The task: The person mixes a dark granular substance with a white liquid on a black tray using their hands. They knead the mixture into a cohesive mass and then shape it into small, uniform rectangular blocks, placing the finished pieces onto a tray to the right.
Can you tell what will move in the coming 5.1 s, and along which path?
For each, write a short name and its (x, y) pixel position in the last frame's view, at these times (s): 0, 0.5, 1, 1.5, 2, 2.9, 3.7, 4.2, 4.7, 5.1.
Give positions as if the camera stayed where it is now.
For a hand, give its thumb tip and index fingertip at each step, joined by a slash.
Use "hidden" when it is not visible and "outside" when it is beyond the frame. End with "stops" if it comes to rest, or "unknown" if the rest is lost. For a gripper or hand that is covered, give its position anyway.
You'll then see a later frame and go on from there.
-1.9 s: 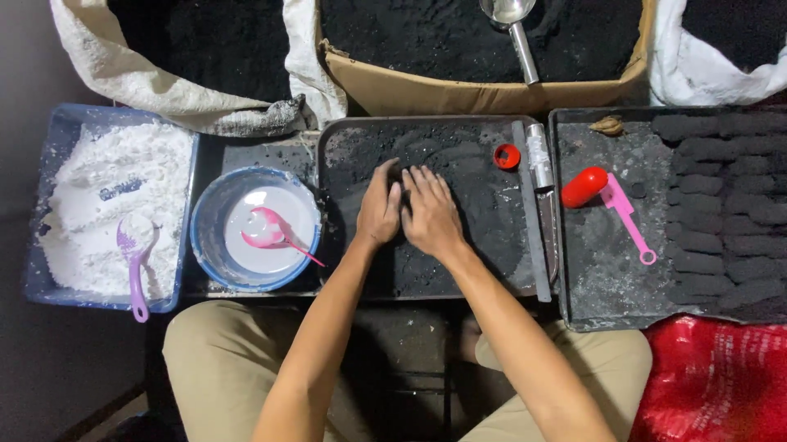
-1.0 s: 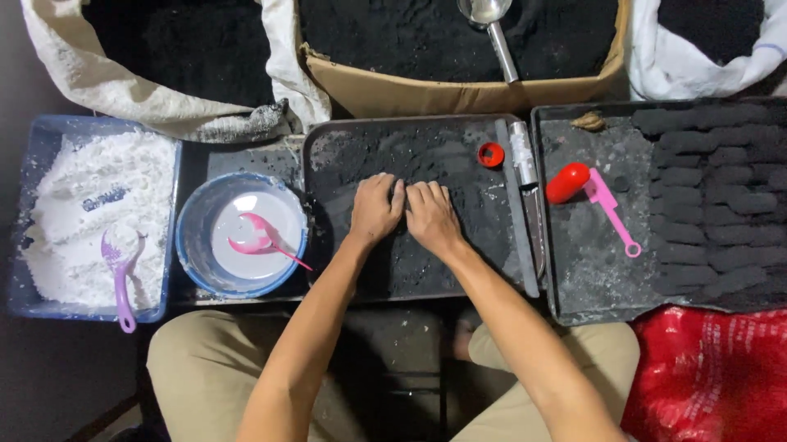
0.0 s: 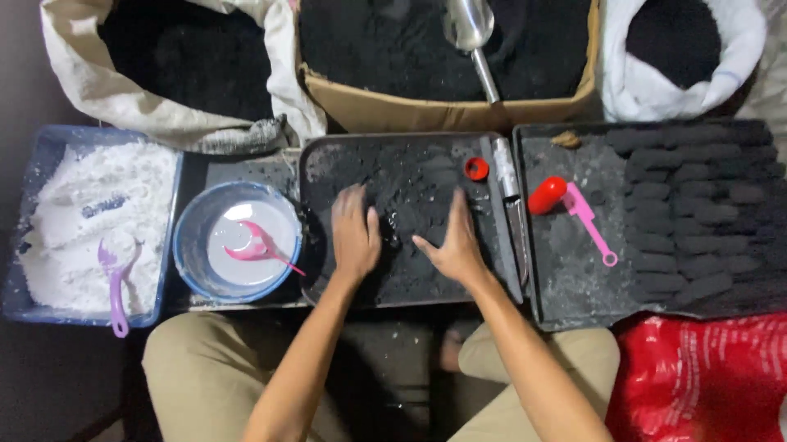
black granular mixture: (403, 223) (391, 224) (395, 230) (393, 224) (383, 215) (395, 222) (393, 232) (400, 227) (394, 222) (391, 221)
left hand: (371, 210)/(363, 188) (369, 205)/(387, 196) (396, 219)/(398, 189) (385, 196)/(381, 200) (377, 220)/(383, 181) (388, 233)/(392, 195) (381, 237)/(390, 211) (419, 277)/(360, 223) (385, 256)/(390, 202) (382, 245)/(382, 214)
right hand: (416, 242)/(457, 193) (403, 203)/(395, 196) (379, 282)/(412, 213) (404, 244)/(401, 219) (381, 209)/(382, 198) (405, 209)/(403, 175) (403, 217)/(403, 193) (410, 231)/(448, 195) (398, 206)/(403, 207) (383, 182)/(383, 158)

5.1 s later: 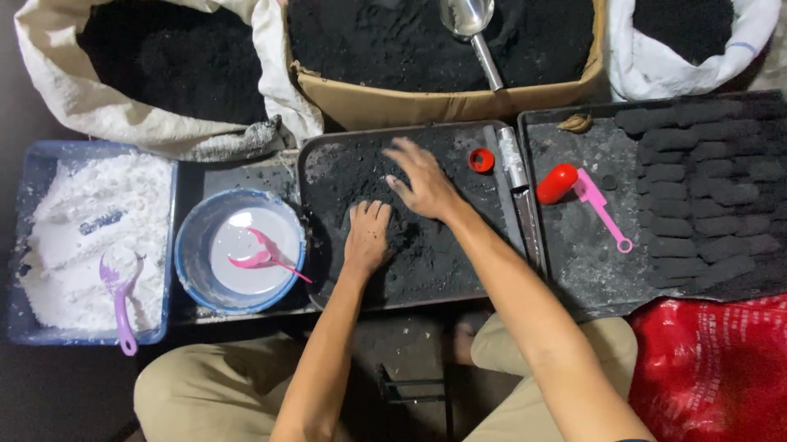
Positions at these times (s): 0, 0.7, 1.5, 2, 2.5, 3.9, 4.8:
left hand: (387, 243)/(386, 211) (402, 212)/(403, 184) (378, 194)/(377, 186) (387, 205)/(385, 214) (377, 206)/(376, 185) (385, 194)/(384, 192) (381, 212)/(379, 187)
right hand: (386, 179)/(384, 154) (391, 251)/(411, 181) (391, 240)/(403, 200) (396, 216)/(403, 198) (396, 257)/(400, 193) (390, 196)/(398, 206) (400, 199)/(405, 193)

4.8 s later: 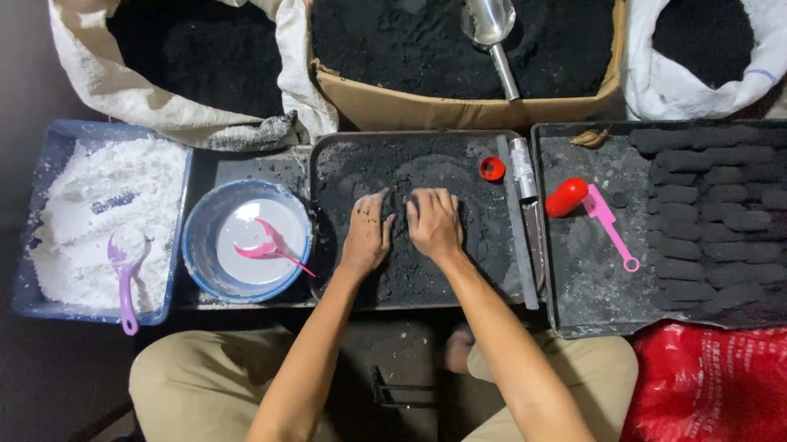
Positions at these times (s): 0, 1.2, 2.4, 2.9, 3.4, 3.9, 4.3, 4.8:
left hand: (389, 215)/(389, 190) (387, 204)/(380, 216) (393, 205)/(388, 204) (398, 225)/(384, 194) (397, 231)/(392, 200) (393, 228)/(389, 196) (390, 222)/(388, 202) (403, 228)/(393, 194)
right hand: (408, 203)/(414, 197) (417, 200)/(420, 211) (422, 219)/(424, 206) (404, 233)/(417, 202) (403, 233)/(414, 200) (409, 222)/(417, 218) (383, 271)/(409, 207) (402, 218)/(398, 202)

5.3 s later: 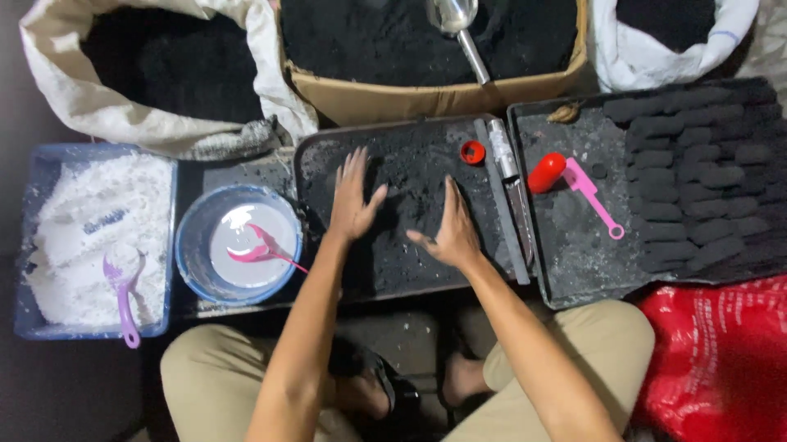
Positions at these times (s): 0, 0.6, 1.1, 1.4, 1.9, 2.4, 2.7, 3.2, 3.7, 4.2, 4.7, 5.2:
black granular mixture: (401, 215) (399, 205) (396, 206) (396, 216) (399, 208) (397, 205) (396, 205) (395, 209) (386, 211) (383, 206) (391, 211) (389, 211)
left hand: (388, 188)/(367, 152) (398, 185)/(403, 186) (390, 179)/(391, 184) (426, 250)/(366, 206) (418, 230)/(384, 169) (404, 227)/(393, 183) (400, 227)/(393, 180) (404, 238)/(353, 185) (400, 233)/(357, 188) (402, 232)/(360, 192) (400, 231)/(360, 188) (397, 227)/(360, 192)
right hand: (404, 235)/(448, 179) (408, 189)/(400, 177) (406, 180)/(397, 184) (415, 181)/(400, 168) (409, 181)/(407, 198) (407, 178)/(399, 178) (409, 175)/(400, 182) (424, 176)/(424, 157) (362, 219)/(361, 176) (370, 196)/(378, 188) (398, 209)/(401, 195) (382, 206)/(381, 172)

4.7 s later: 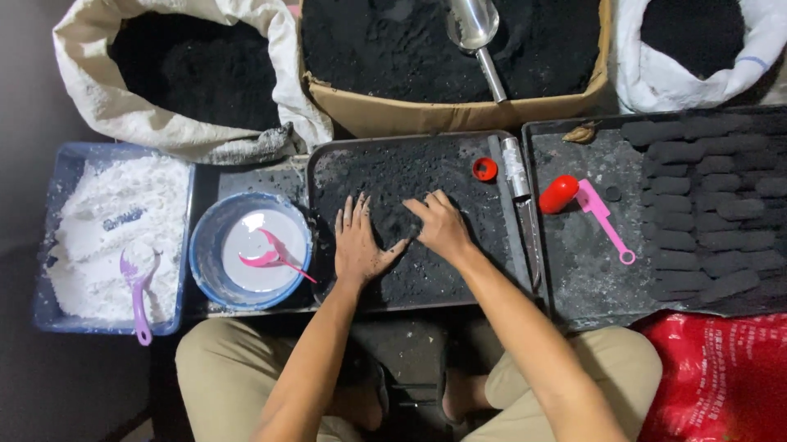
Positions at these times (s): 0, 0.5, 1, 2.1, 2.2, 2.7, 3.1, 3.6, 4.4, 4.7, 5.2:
black granular mixture: (398, 223) (396, 224) (395, 223) (403, 228) (403, 226) (388, 226) (389, 220) (398, 221) (414, 227) (412, 228) (414, 220)
left hand: (406, 244)/(369, 200) (403, 240)/(369, 203) (385, 238)/(372, 213) (389, 247)/(393, 219) (389, 245)/(393, 216) (393, 221)/(385, 190) (382, 209)/(379, 201) (387, 214)/(379, 186) (393, 214)/(398, 182) (430, 224)/(426, 200) (422, 226)/(418, 196)
right hand: (406, 221)/(409, 208) (390, 219)/(391, 186) (389, 199)/(403, 208) (422, 236)/(415, 205) (422, 242)/(419, 199) (399, 245)/(389, 200) (394, 223)/(395, 214) (398, 234)/(410, 192) (419, 242)/(438, 201) (429, 242)/(437, 209) (425, 241)/(436, 208)

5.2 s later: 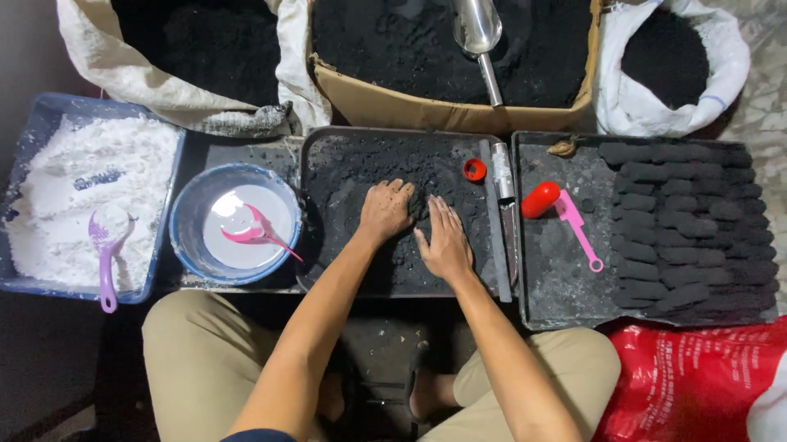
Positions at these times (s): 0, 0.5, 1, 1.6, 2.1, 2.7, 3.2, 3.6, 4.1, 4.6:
black granular mixture: (406, 211) (390, 214) (385, 210) (391, 206) (390, 208) (392, 212) (386, 216) (404, 210) (400, 194) (398, 195)
left hand: (412, 219)/(410, 190) (387, 234)/(361, 192) (385, 230)/(363, 194) (384, 227)/(363, 193) (385, 227)/(363, 193) (383, 226)/(363, 194) (380, 228)/(360, 193) (398, 232)/(363, 177) (401, 177)/(406, 156) (396, 168)/(394, 185)
right hand: (415, 231)/(429, 200) (386, 231)/(404, 177) (379, 209)/(388, 199) (407, 183)/(410, 182) (400, 211)/(404, 193) (390, 234)/(411, 185) (394, 203)/(401, 195) (417, 225)/(459, 191) (403, 191)/(403, 169) (405, 173)/(404, 186)

